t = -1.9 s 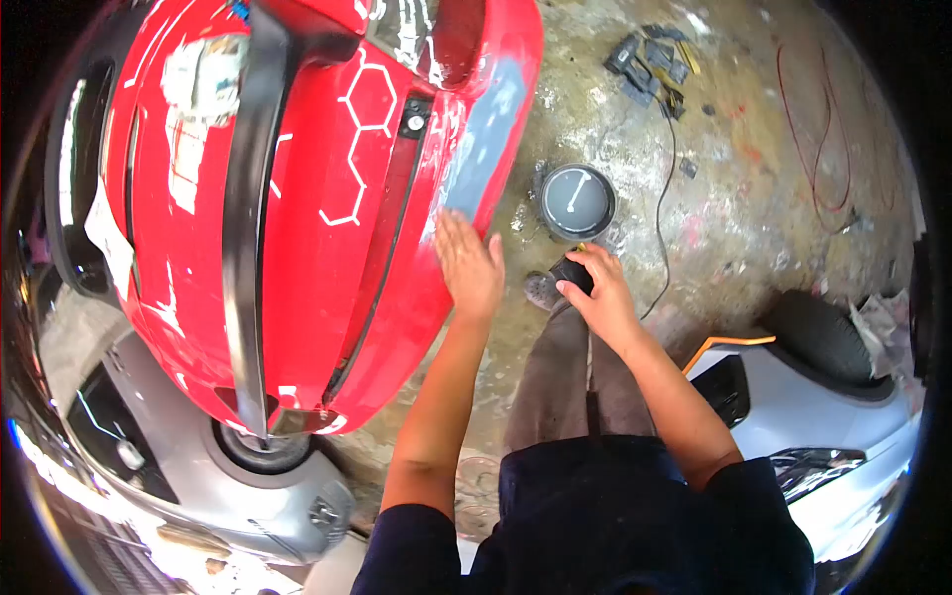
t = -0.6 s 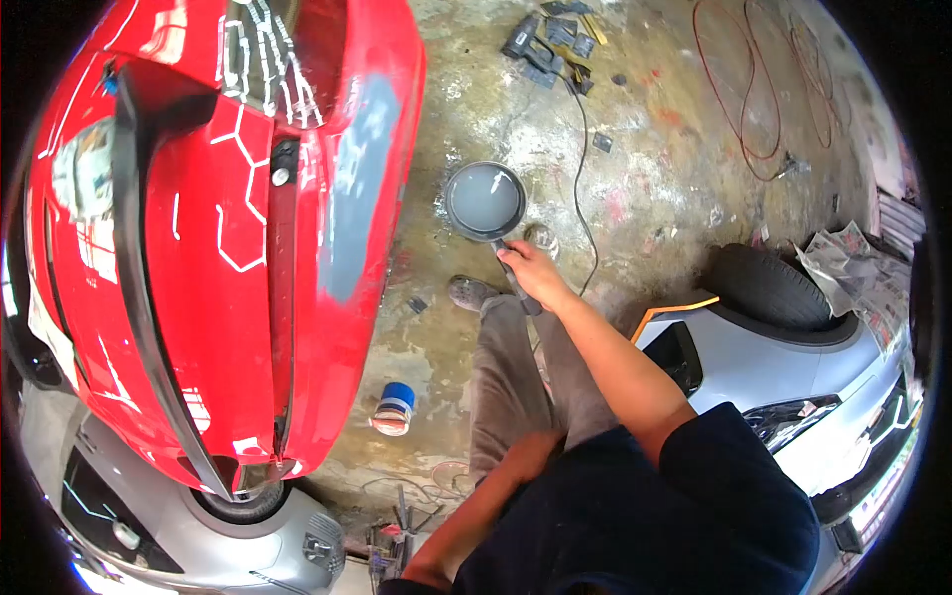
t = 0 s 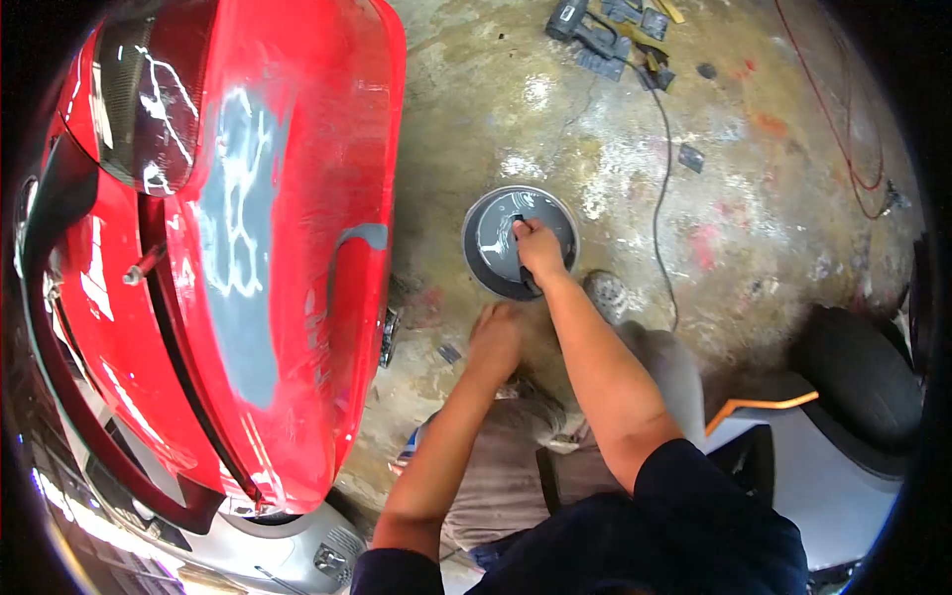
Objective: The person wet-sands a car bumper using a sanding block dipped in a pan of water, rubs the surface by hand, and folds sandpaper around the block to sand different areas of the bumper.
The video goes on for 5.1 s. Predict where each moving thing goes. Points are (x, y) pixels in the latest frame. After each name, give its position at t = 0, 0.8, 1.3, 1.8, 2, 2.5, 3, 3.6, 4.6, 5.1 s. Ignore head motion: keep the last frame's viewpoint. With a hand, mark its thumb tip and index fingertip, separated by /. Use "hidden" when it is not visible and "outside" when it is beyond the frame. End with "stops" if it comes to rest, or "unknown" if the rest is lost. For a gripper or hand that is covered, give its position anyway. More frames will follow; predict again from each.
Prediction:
black sanding block: (525, 253) (525, 255) (351, 290) (347, 295) (347, 294) (348, 292) (338, 321) (344, 327) (343, 327) (352, 282)
dark sandpaper sheet with yellow backing: (527, 260) (526, 261) (347, 291) (344, 296) (344, 295) (348, 292) (333, 324) (339, 327) (339, 327) (350, 282)
left hand: (515, 333)/(518, 319) (347, 286)/(352, 263) (247, 293)/(241, 260) (241, 298)/(231, 263) (231, 297)/(221, 260) (169, 298)/(167, 262) (243, 294)/(237, 262) (257, 295)/(256, 266) stops
right hand: (516, 223)/(521, 226) (505, 234)/(515, 227) (329, 318)/(333, 293) (333, 321)/(329, 299) (331, 316)/(324, 300) (329, 323)/(321, 308) (330, 340)/(330, 316) (340, 336)/(334, 316) (339, 338)/(332, 319) (339, 314)/(338, 294)

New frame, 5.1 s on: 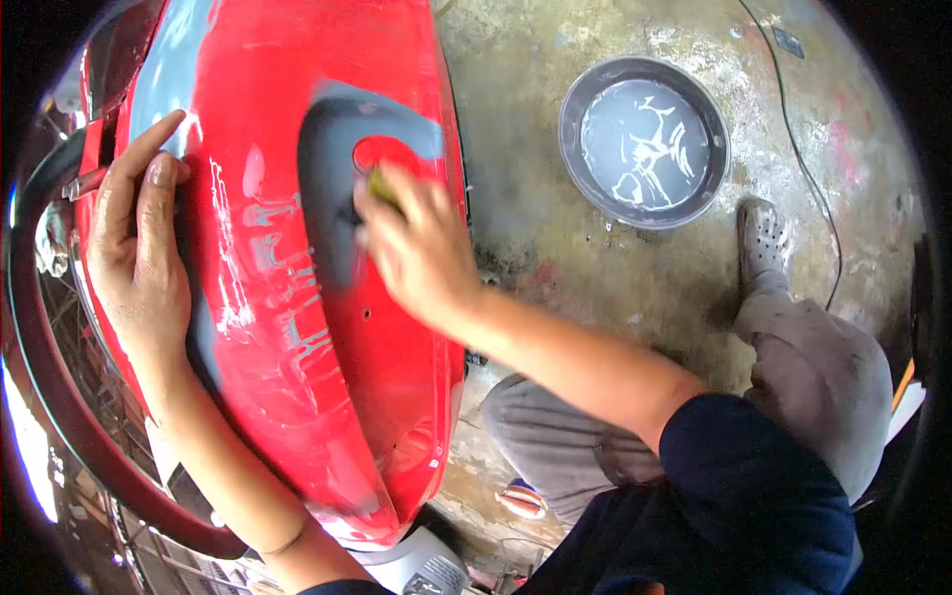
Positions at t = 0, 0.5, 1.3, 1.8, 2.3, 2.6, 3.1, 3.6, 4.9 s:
black sanding block: (384, 196) (355, 240) (335, 151) (350, 220) (354, 231) (368, 249) (654, 177) (678, 149) (617, 143)
dark sandpaper sheet with yellow backing: (379, 196) (349, 239) (330, 150) (345, 220) (348, 235) (360, 254) (655, 180) (674, 149) (618, 144)
left hand: (162, 162)/(168, 121) (151, 165)/(159, 120) (153, 157)/(161, 115) (162, 161)/(172, 119) (163, 162)/(175, 122) (162, 164)/(174, 124) (154, 169)/(160, 132) (153, 159)/(163, 115) (306, 79)/(238, 40)
right hand: (370, 256)/(358, 215) (354, 269)/(335, 226) (345, 223)/(323, 181) (349, 271)/(336, 217) (348, 265)/(337, 210) (369, 289)/(351, 240) (621, 148)/(637, 120) (644, 119)/(642, 92) (624, 121)/(601, 103)

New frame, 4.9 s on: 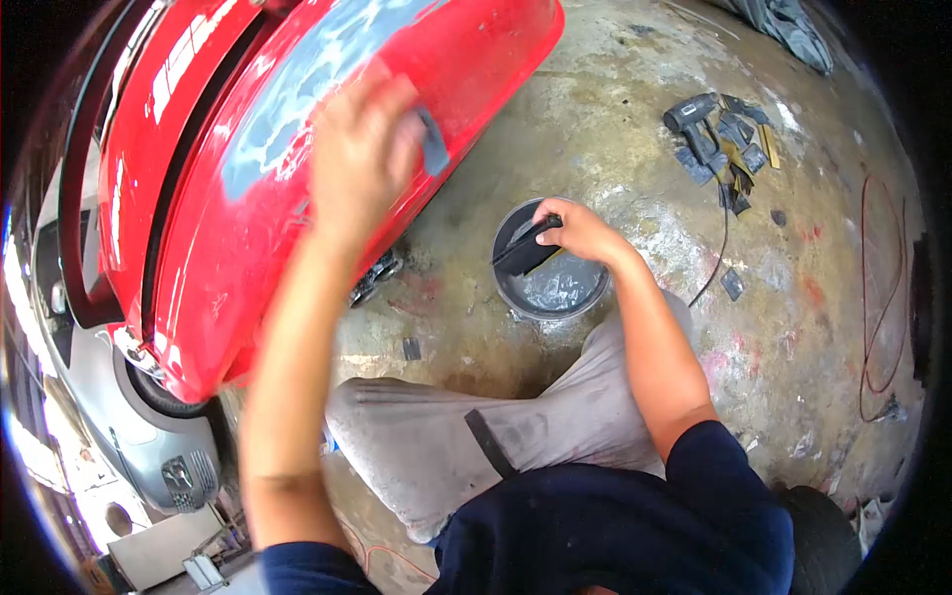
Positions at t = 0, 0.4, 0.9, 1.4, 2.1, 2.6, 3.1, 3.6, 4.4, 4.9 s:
black sanding block: (527, 247) (534, 217) (555, 179) (594, 175) (563, 155) (541, 172) (576, 250) (573, 275) (537, 197) (524, 202)
dark sandpaper sheet with yellow backing: (527, 248) (534, 217) (549, 167) (530, 176) (595, 195) (593, 203) (596, 194) (587, 207) (499, 197) (509, 201)
left hand: (422, 130)/(419, 90) (512, 225)/(506, 208) (571, 213)/(558, 180) (482, 188)/(500, 178) (533, 235)/(555, 175) (545, 249)/(581, 212) (551, 244)/(587, 206) (545, 230)/(587, 213) (481, 185)/(495, 180) (504, 201)/(509, 188)
right hand: (540, 240)/(539, 222) (547, 196)/(548, 181) (566, 164)/(544, 158) (579, 153)/(577, 158) (590, 165)/(549, 162) (583, 191)/(563, 196) (582, 203)/(557, 201) (598, 245)/(552, 218) (528, 219)/(555, 170) (512, 224)/(544, 175)

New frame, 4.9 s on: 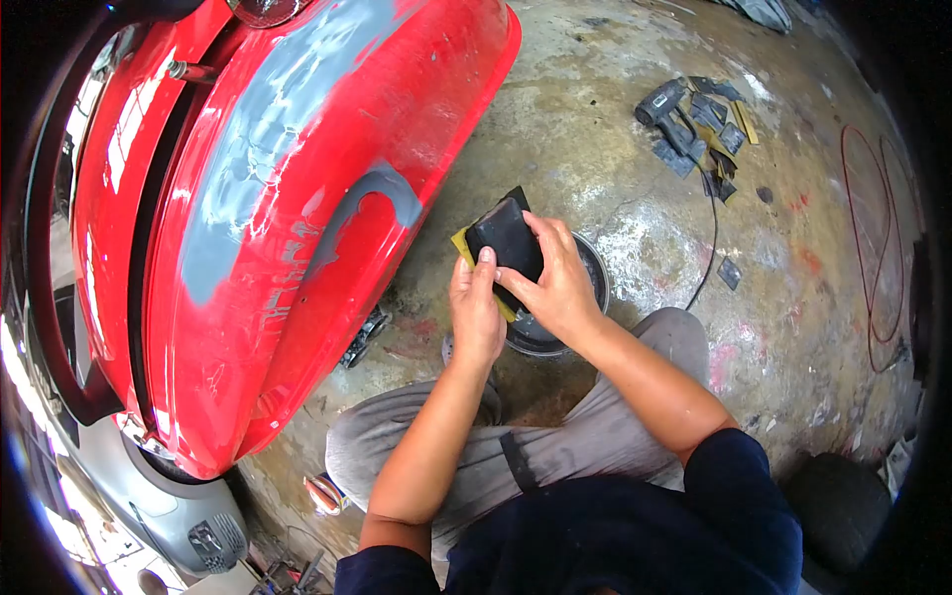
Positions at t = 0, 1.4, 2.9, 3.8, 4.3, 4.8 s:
black sanding block: (509, 248) (473, 267) (431, 214) stops
dark sandpaper sheet with yellow backing: (492, 250) (473, 267) (431, 214) stops
left hand: (488, 251)/(491, 234) (441, 230)/(451, 229) (382, 191)/(391, 196) (378, 183)/(389, 191) stops
right hand: (500, 274)/(527, 215) (550, 235)/(574, 209) stops

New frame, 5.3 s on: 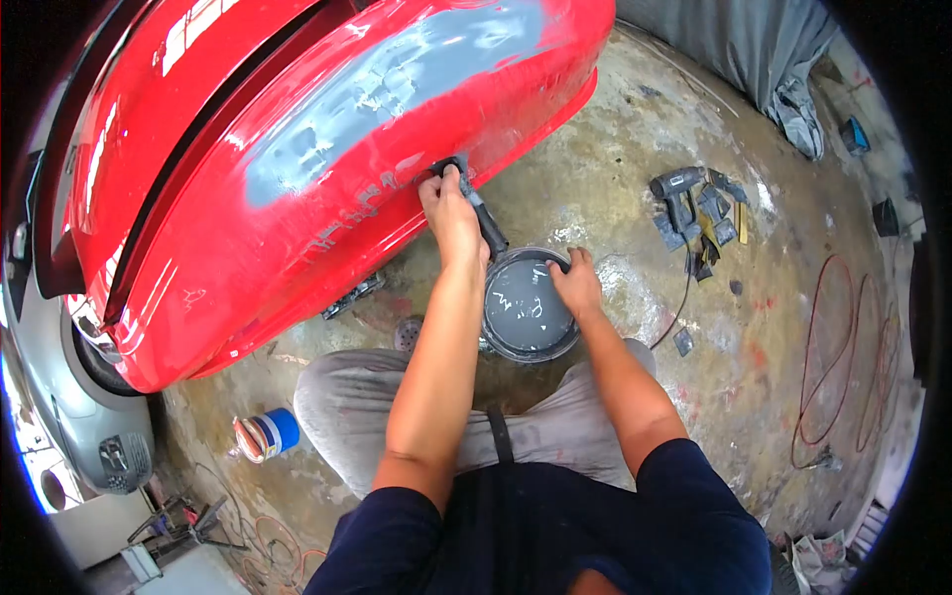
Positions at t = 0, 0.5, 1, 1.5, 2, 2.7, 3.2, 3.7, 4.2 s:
black sanding block: (478, 208) (475, 237) (488, 280) (457, 249) (461, 204) (471, 210) (467, 210) (459, 209) (457, 202)
dark sandpaper sheet with yellow backing: (478, 208) (475, 237) (488, 280) (457, 249) (461, 204) (471, 210) (467, 210) (459, 209) (457, 202)
left hand: (448, 165)/(450, 178) (457, 195)/(459, 197) (454, 245)/(475, 233) (443, 209)/(439, 198) (447, 170)/(431, 160) (448, 164)/(430, 156) (448, 173)/(427, 162) stops
right hand: (551, 259)/(572, 245) (554, 261)/(574, 247) (496, 274)/(497, 272) (527, 307)/(532, 313) (507, 169)/(508, 157) (554, 281)/(587, 254) stops

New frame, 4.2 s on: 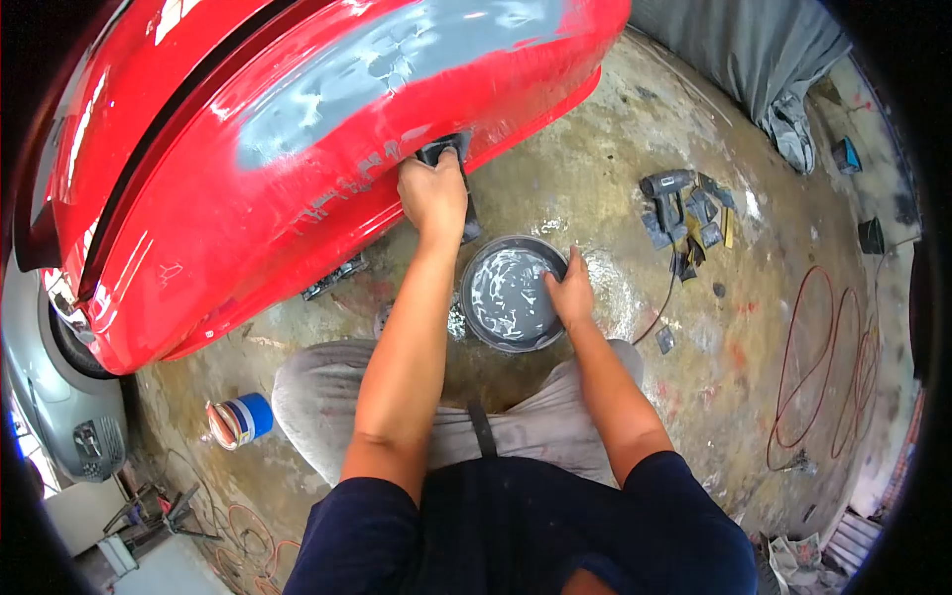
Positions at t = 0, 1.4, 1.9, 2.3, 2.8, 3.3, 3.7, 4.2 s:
black sanding block: (455, 181) (453, 183) (440, 158) (442, 157) (442, 157) (443, 156) (444, 158) (487, 191)
dark sandpaper sheet with yellow backing: (455, 181) (453, 183) (440, 158) (442, 157) (442, 157) (443, 156) (444, 158) (487, 191)
left hand: (449, 152)/(424, 141) (449, 148)/(420, 144) (449, 147)/(425, 151) (450, 150)/(426, 154) (452, 151)/(423, 146) (449, 152)/(424, 149) (450, 154)/(423, 150) (495, 187)/(448, 165)

